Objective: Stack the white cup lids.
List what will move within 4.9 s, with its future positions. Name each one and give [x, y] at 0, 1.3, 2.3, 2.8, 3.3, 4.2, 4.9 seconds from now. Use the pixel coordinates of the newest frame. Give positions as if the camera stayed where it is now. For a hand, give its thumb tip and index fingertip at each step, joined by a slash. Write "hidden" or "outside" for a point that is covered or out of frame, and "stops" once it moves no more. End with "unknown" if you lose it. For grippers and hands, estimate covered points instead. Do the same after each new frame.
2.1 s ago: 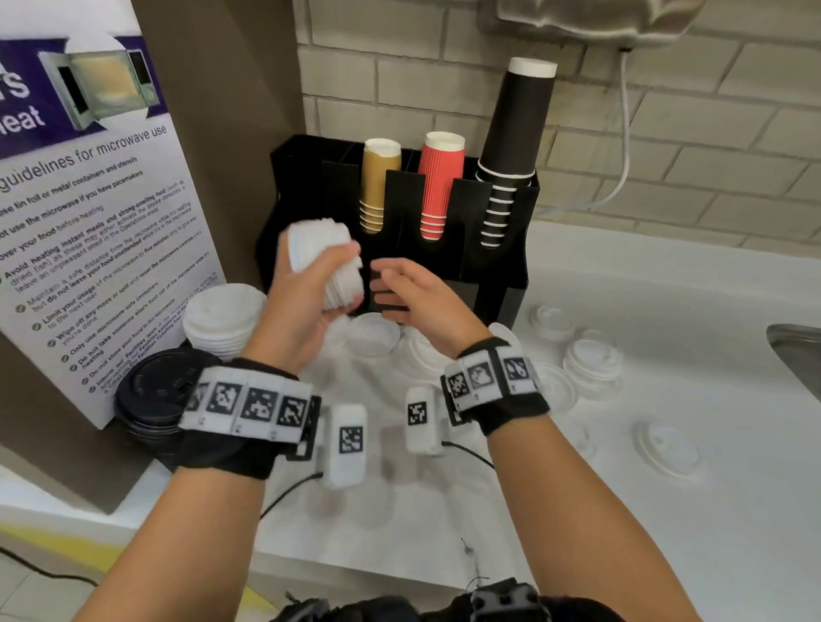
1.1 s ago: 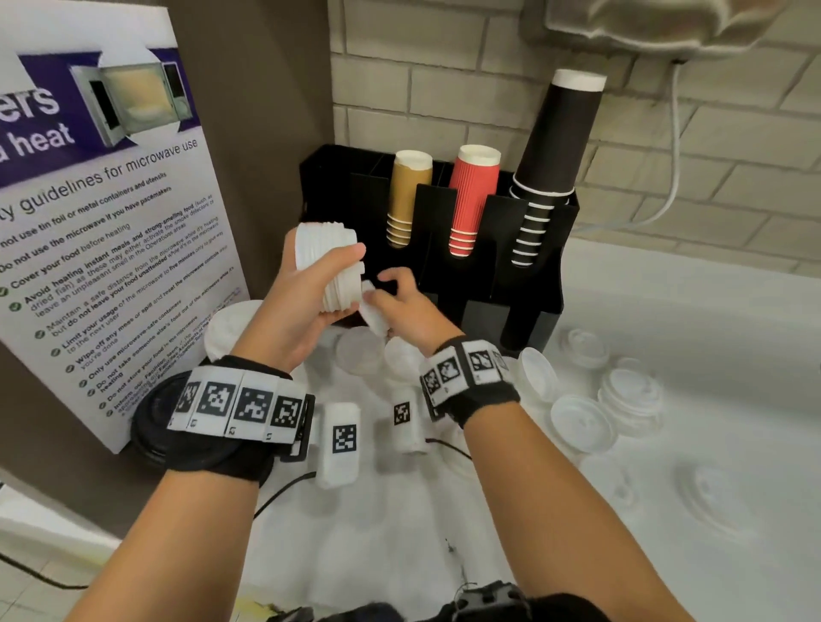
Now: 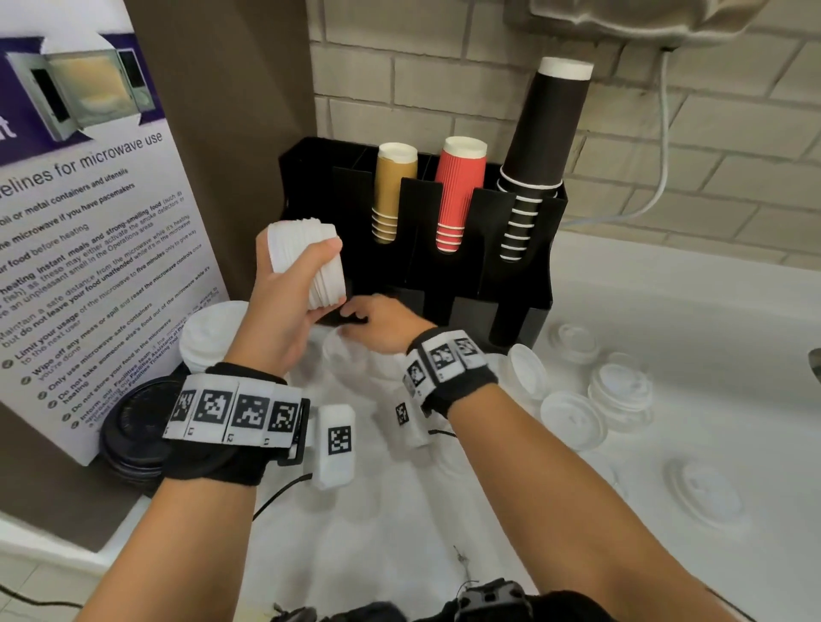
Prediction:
stack of small white lids: [308, 262] [357, 311] [307, 270] [319, 282] [379, 320] [385, 325] [335, 308]
white cup lid: [344, 348] [389, 305] hidden hidden hidden hidden hidden
white cup lid: hidden hidden [327, 347] [354, 323] [413, 324] hidden hidden
white cup lid: hidden hidden hidden hidden hidden [402, 374] [369, 358]
left hand: [331, 241]/[302, 221] [376, 288]/[357, 263] [335, 254]/[297, 227] [345, 267]/[313, 238] [406, 307]/[397, 291] [413, 309]/[390, 281] [360, 293]/[327, 264]
right hand: [336, 326]/[339, 310] [394, 307]/[386, 270] [326, 370]/[338, 326] [338, 293]/[342, 275] [407, 301]/[395, 299] [407, 329]/[409, 292] [377, 368]/[378, 351]

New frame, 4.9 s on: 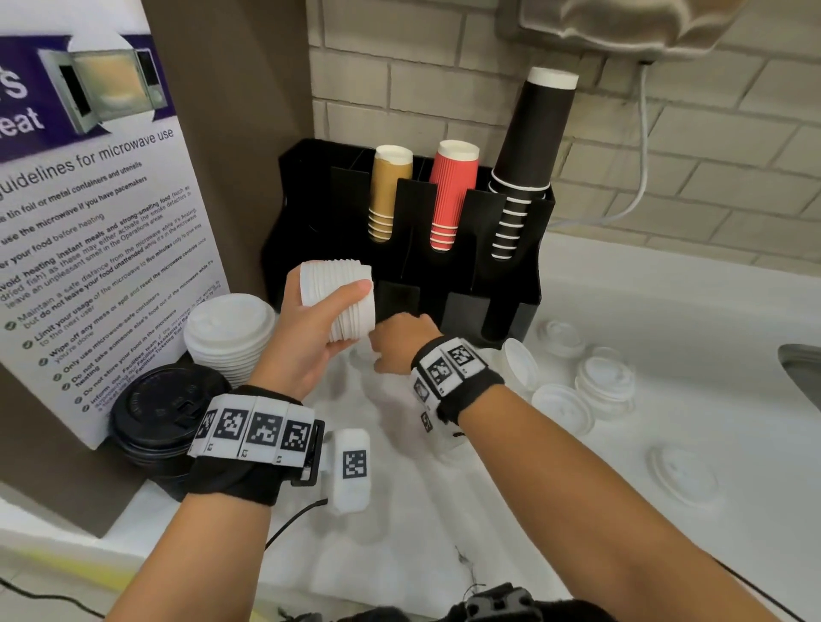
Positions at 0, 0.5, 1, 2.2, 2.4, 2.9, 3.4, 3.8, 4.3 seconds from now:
stack of small white lids: [337, 299] [380, 327] [411, 328] [386, 335] [398, 341] [428, 349] [427, 352] [430, 357] [408, 432]
white cup lid: [367, 351] [413, 340] hidden hidden hidden hidden hidden hidden hidden
white cup lid: hidden hidden [454, 435] [450, 425] [473, 368] [469, 355] hidden hidden hidden
left hand: [362, 284]/[330, 257] [411, 313]/[380, 289] [436, 314]/[409, 289] [412, 323]/[380, 299] [424, 332]/[396, 305] [450, 337]/[431, 311] [444, 330]/[445, 320] [416, 314]/[423, 325] [401, 415]/[403, 410]
right hand: [375, 360]/[376, 345] [417, 322]/[404, 319] [442, 333]/[440, 291] [445, 446]/[448, 392] [469, 364]/[469, 336] [463, 363]/[462, 313] [457, 340]/[458, 308] [438, 324]/[424, 321] [391, 395]/[406, 396]

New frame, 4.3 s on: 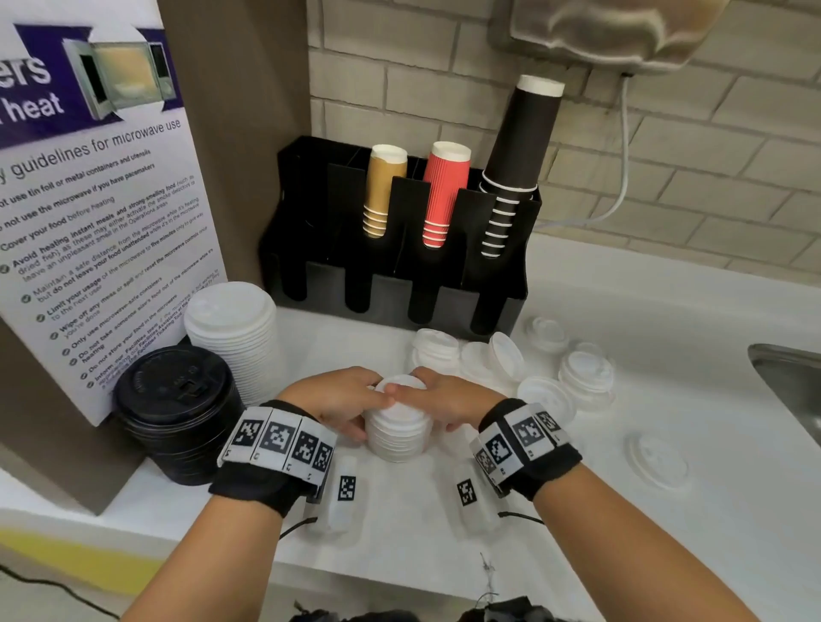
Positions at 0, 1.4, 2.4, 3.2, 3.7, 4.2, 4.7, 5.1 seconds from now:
white cup lid: [436, 344] [412, 393] [416, 392] [419, 388] [412, 395] hidden hidden hidden
white cup lid: hidden hidden hidden hidden hidden [429, 348] [437, 336] [416, 387]
left hand: [393, 401]/[394, 397] [407, 436]/[400, 380] [402, 432]/[407, 381] [405, 436]/[404, 380] [403, 440]/[402, 381] [416, 422]/[414, 373] [414, 427]/[413, 372] [416, 432]/[394, 341]
right hand: [384, 382]/[398, 385] [401, 414]/[395, 366] [412, 409]/[398, 362] [422, 405]/[411, 361] [408, 418]/[391, 371] [424, 371]/[420, 336] [436, 338]/[431, 312] [411, 408]/[401, 365]

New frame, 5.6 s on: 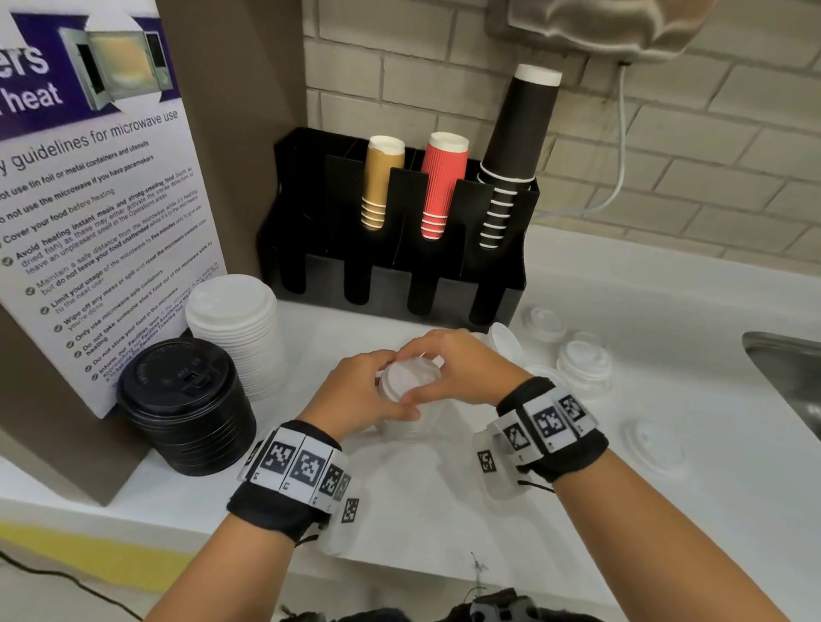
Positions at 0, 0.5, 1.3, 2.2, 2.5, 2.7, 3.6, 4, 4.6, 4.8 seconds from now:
stack of small white lids: [407, 403] [411, 397] [410, 401] [416, 395] [426, 390] [429, 395] [437, 393] stops
white cup lid: hidden [424, 341] [414, 376] hidden hidden hidden hidden hidden hidden hidden
white cup lid: hidden hidden hidden [423, 343] [453, 324] [452, 361] [441, 369] hidden hidden hidden
white cup lid: [504, 341] [504, 341] [504, 341] [504, 341] [504, 341] [504, 341] [504, 341] [507, 324] [459, 358] [445, 367]
left hand: [420, 418]/[409, 368] [420, 416]/[408, 369] [422, 417]/[370, 307] [426, 414]/[413, 366] [438, 410]/[425, 361] [447, 411]/[435, 360] [452, 404]/[435, 355] [451, 405]/[435, 355] [451, 407]/[426, 340] [453, 405]/[419, 331]
right hand: [402, 394]/[394, 361] [419, 366]/[414, 329] [408, 397]/[390, 358] [421, 361]/[409, 334] [451, 323]/[445, 295] [447, 368]/[442, 336] [445, 360]/[445, 350] [488, 337]/[494, 319] [450, 379]/[455, 344] [440, 390]/[443, 354]

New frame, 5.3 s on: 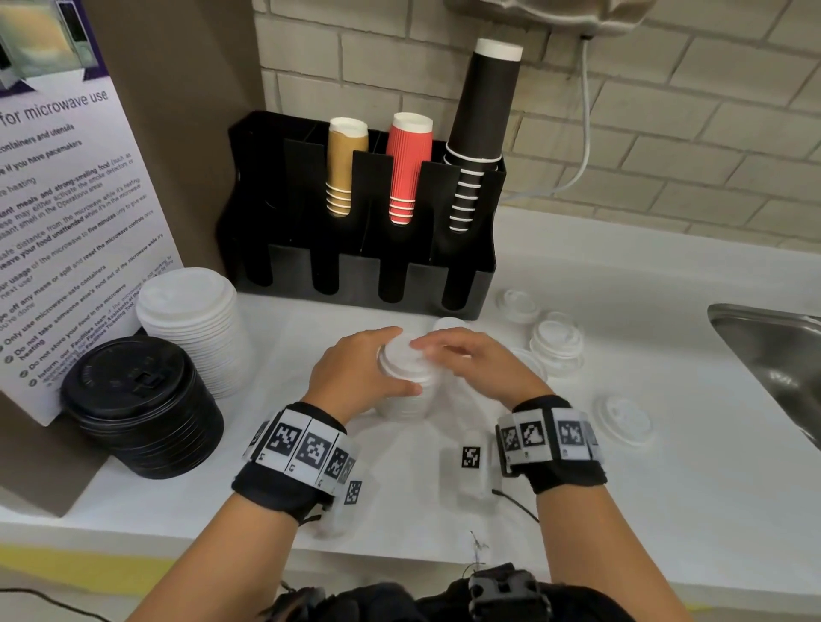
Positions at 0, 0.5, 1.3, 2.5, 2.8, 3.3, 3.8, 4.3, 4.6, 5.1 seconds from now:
stack of small white lids: [408, 377] [411, 374] [410, 375] [418, 367] [419, 367] [415, 371] [418, 369] [424, 363] stops
white cup lid: [449, 326] [445, 330] [425, 345] hidden hidden hidden hidden hidden hidden hidden
white cup lid: [530, 364] [530, 364] [530, 364] [508, 365] [504, 328] [433, 341] [426, 342] hidden hidden hidden
white cup lid: hidden hidden hidden hidden hidden hidden hidden hidden [519, 411] [456, 340]
left hand: [424, 389]/[400, 329] [421, 387]/[405, 337] [428, 388]/[387, 304] [428, 379]/[412, 332] [429, 378]/[412, 331] [432, 381]/[408, 332] [435, 378]/[409, 335] [432, 377]/[421, 322] [439, 378]/[429, 324] [442, 376]/[431, 323]
right hand: [423, 352]/[411, 343] [439, 351]/[444, 321] [421, 361]/[417, 327] [494, 384]/[507, 335] [484, 343]/[487, 308] [426, 367]/[434, 332] [419, 366]/[415, 339] [486, 376]/[494, 351] [516, 439]/[513, 394] [448, 340]/[453, 314]

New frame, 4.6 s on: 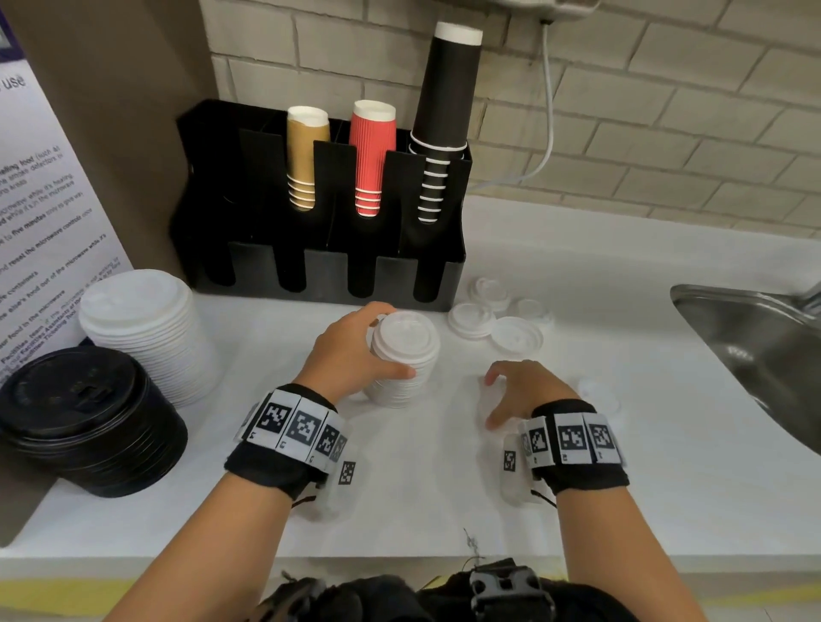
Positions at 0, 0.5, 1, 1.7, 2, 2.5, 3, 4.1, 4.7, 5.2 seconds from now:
white cup lid: [494, 400] [426, 333] [403, 332] hidden hidden hidden hidden hidden hidden hidden
white cup lid: [598, 396] [598, 396] [598, 396] [579, 384] [568, 369] [430, 327] [412, 331] hidden hidden hidden
white cup lid: [470, 318] [470, 318] [470, 318] [470, 318] [470, 318] hidden hidden [471, 302] [417, 325] [410, 329]
left hand: [412, 372]/[400, 318] [415, 371]/[401, 317] [417, 367]/[373, 299] [419, 362]/[403, 318] [419, 362]/[403, 318] [421, 363]/[396, 306] [415, 365]/[370, 282] [424, 362]/[403, 314] [427, 364]/[382, 291] [428, 366]/[397, 307]
right hand: [491, 428]/[488, 383] [418, 333]/[422, 307] [390, 343]/[390, 312] [568, 394]/[586, 387] [543, 378]/[567, 353] [414, 349]/[421, 296] [394, 355]/[393, 310] [460, 299]/[482, 277] [404, 338]/[404, 308] [394, 346]/[391, 315]

